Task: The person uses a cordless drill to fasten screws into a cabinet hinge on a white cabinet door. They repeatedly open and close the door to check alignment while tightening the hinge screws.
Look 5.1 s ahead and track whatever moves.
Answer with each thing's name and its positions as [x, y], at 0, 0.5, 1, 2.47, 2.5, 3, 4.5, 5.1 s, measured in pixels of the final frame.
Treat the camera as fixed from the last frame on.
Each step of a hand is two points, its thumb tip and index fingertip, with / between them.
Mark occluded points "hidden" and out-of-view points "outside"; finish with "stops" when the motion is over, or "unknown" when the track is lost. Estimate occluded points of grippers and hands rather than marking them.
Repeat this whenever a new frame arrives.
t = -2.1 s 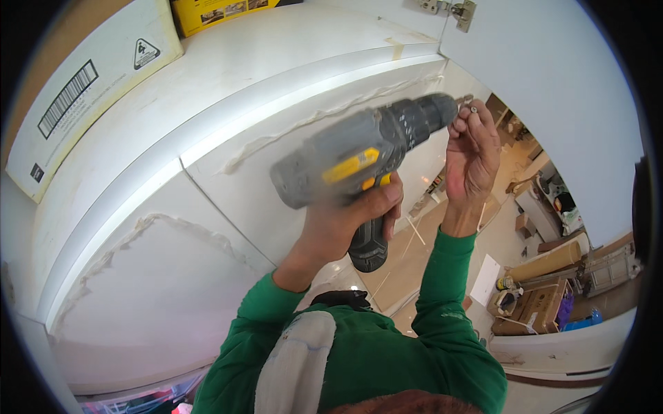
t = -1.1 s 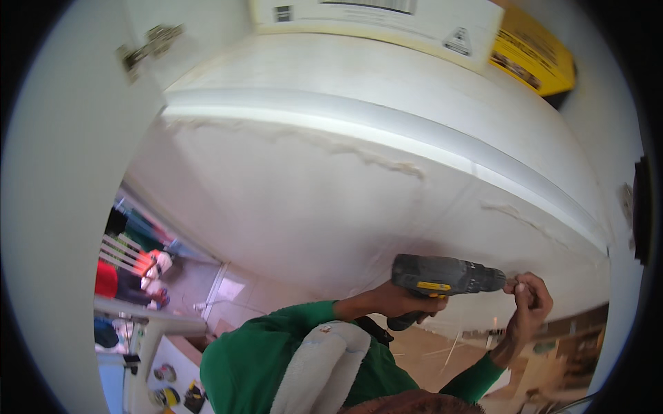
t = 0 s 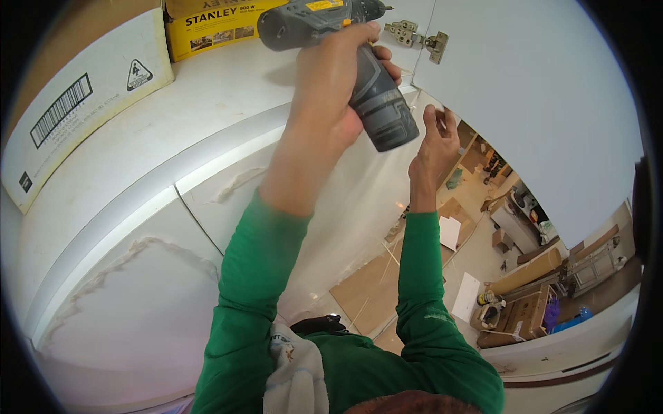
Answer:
grey and yellow cordless drill: [347, 47] [367, 47] [372, 51] [382, 55] [381, 52] stops
left hand: [374, 28]/[374, 35] [388, 28]/[385, 33] [393, 30]/[391, 36] [403, 37]/[400, 41] [403, 37]/[399, 39] [402, 33]/[398, 36] [400, 29]/[395, 31] [398, 29]/[394, 32]
right hand: [430, 107]/[437, 105] [428, 85]/[446, 82] [434, 85]/[452, 81] [439, 88]/[457, 82] [439, 87]/[457, 81] [440, 82]/[456, 79] stops

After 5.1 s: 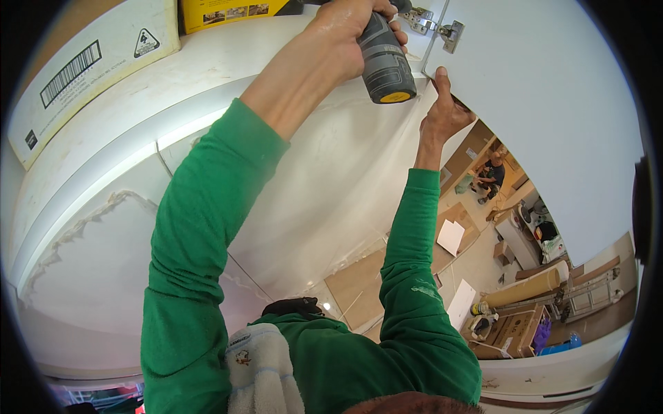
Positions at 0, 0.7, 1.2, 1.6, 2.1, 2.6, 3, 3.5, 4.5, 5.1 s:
left hand: [391, 12]/[387, 14] [393, 12]/[388, 15] [393, 12]/[387, 14] [393, 13]/[388, 15] [393, 13]/[389, 16] [397, 13]/[390, 15] [396, 14]/[391, 16] [397, 13]/[392, 16] [392, 5]/[390, 11] outside/[386, 8]
right hand: [440, 70]/[457, 69] [442, 70]/[456, 69] [442, 70]/[456, 69] [442, 70]/[456, 70] [442, 71]/[455, 71] [441, 71]/[453, 71] [441, 70]/[454, 71] [441, 69]/[451, 71] [441, 68]/[454, 68] [362, 66]/[397, 27]

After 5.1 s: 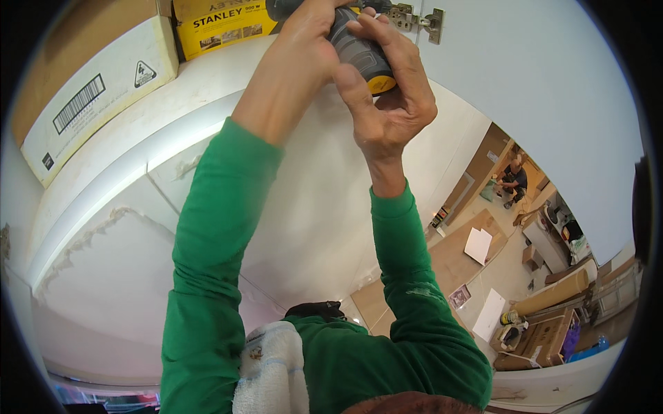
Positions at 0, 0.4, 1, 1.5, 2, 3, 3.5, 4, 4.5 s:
grey and yellow cordless drill: [347, 31] [345, 28] [349, 22] [281, 36] [130, 131] [249, 195] [266, 202] [282, 194] [284, 175]
small metal screw: hidden hidden hidden hidden hidden [366, 35] [395, 97] [383, 109] [380, 86]
left hand: outside/[359, 9] outside/[355, 7] outside/[360, 9] outside/[294, 2] [129, 107]/[164, 76] [262, 223]/[261, 143] [287, 226]/[277, 146] [303, 211]/[313, 198] [310, 192]/[322, 183]
right hand: [328, 73]/[357, 24] [353, 63]/[354, 36] [362, 54]/[357, 22] [432, 64]/[437, 48] [350, 36]/[349, 33] [366, 33]/[360, 40] [406, 100]/[393, 99] [401, 99]/[382, 98] [392, 83]/[375, 83]

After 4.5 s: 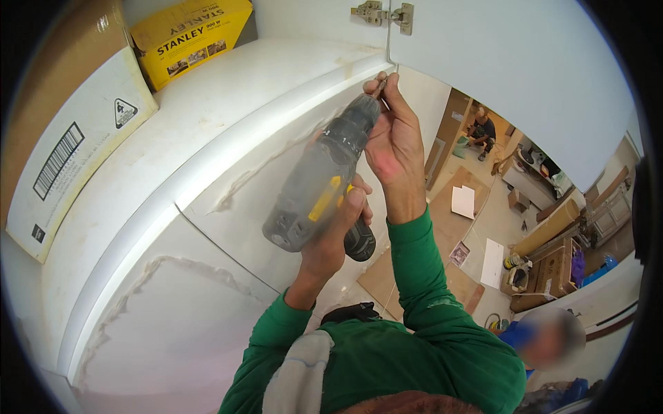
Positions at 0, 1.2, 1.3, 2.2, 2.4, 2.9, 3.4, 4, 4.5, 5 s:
grey and yellow cordless drill: [323, 181] [338, 53] [337, 52] [339, 49] [338, 47] [336, 41] [363, 45] [290, 53] [221, 65] [229, 68]
left hand: [357, 191]/[360, 181] [352, 26]/[350, 32] [352, 26]/[351, 31] [343, 23]/[347, 28] [343, 22]/[347, 27] [343, 16]/[340, 23] [347, 9]/[345, 8] [288, 20]/[287, 23] [211, 34]/[216, 32] [214, 34]/[221, 34]
right hand: [396, 77]/[378, 78] [368, 37]/[359, 24] [369, 36]/[360, 23] [368, 31]/[362, 22] [367, 32]/[364, 22] [232, 5]/outside [249, 57]/[270, 42] outside [345, 36]/[329, 36] [357, 42]/[366, 38]

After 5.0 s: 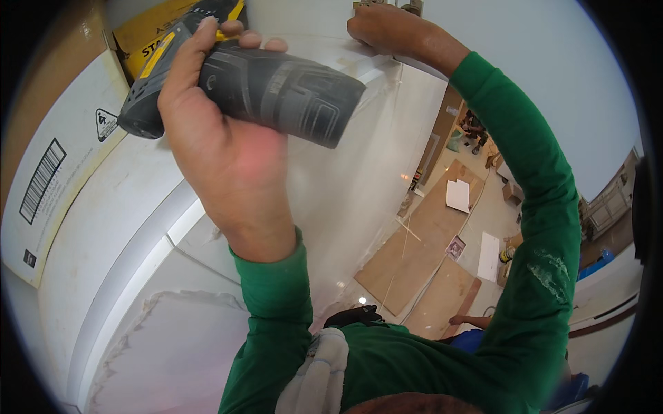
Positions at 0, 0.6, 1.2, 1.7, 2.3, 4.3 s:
grey and yellow cordless drill: [223, 72] [252, 57] [263, 62] [311, 57] [328, 54] [278, 61]
small metal screw: hidden outside outside [362, 3] hidden outside
left hand: [204, 31]/[213, 30] [256, 17]/[267, 11] [274, 24]/[276, 16] [336, 29]/[334, 28] [347, 29]/[344, 32] [295, 26]/[293, 24]
right hand: [362, 40]/[371, 35] outside outside [358, 5]/[348, 4] [364, 31]/[348, 22] [363, 1]/outside

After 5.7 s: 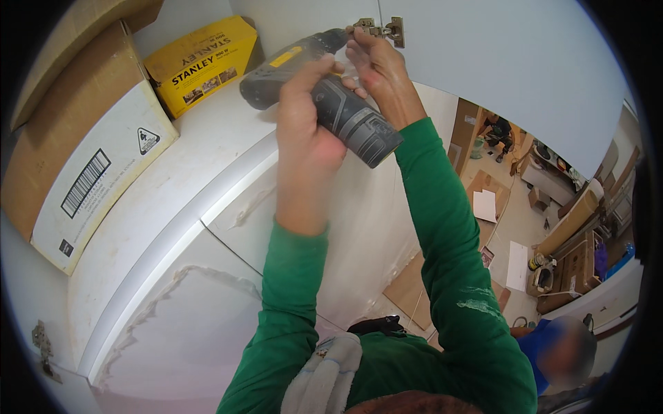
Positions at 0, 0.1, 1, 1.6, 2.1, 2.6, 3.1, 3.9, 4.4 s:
grey and yellow cordless drill: [313, 85] [323, 86] [341, 76] [335, 71] [342, 64] [353, 64] [334, 65] [324, 65] [323, 61]
left hand: [328, 59]/[327, 60] [336, 61]/[335, 63] [351, 51]/[353, 53] [344, 45]/[345, 49] [336, 40]/[341, 42] [340, 40]/[342, 43] [334, 41]/[330, 44] [320, 42]/[317, 46] [320, 36]/[314, 39]
right hand: [355, 31]/[352, 31] [359, 42]/[356, 39] [366, 43]/[358, 37] [379, 49]/[371, 45] [243, 102]/[271, 82] [261, 91]/[278, 77] [257, 77]/[274, 71] [255, 72]/[271, 68] [255, 68]/[270, 65]

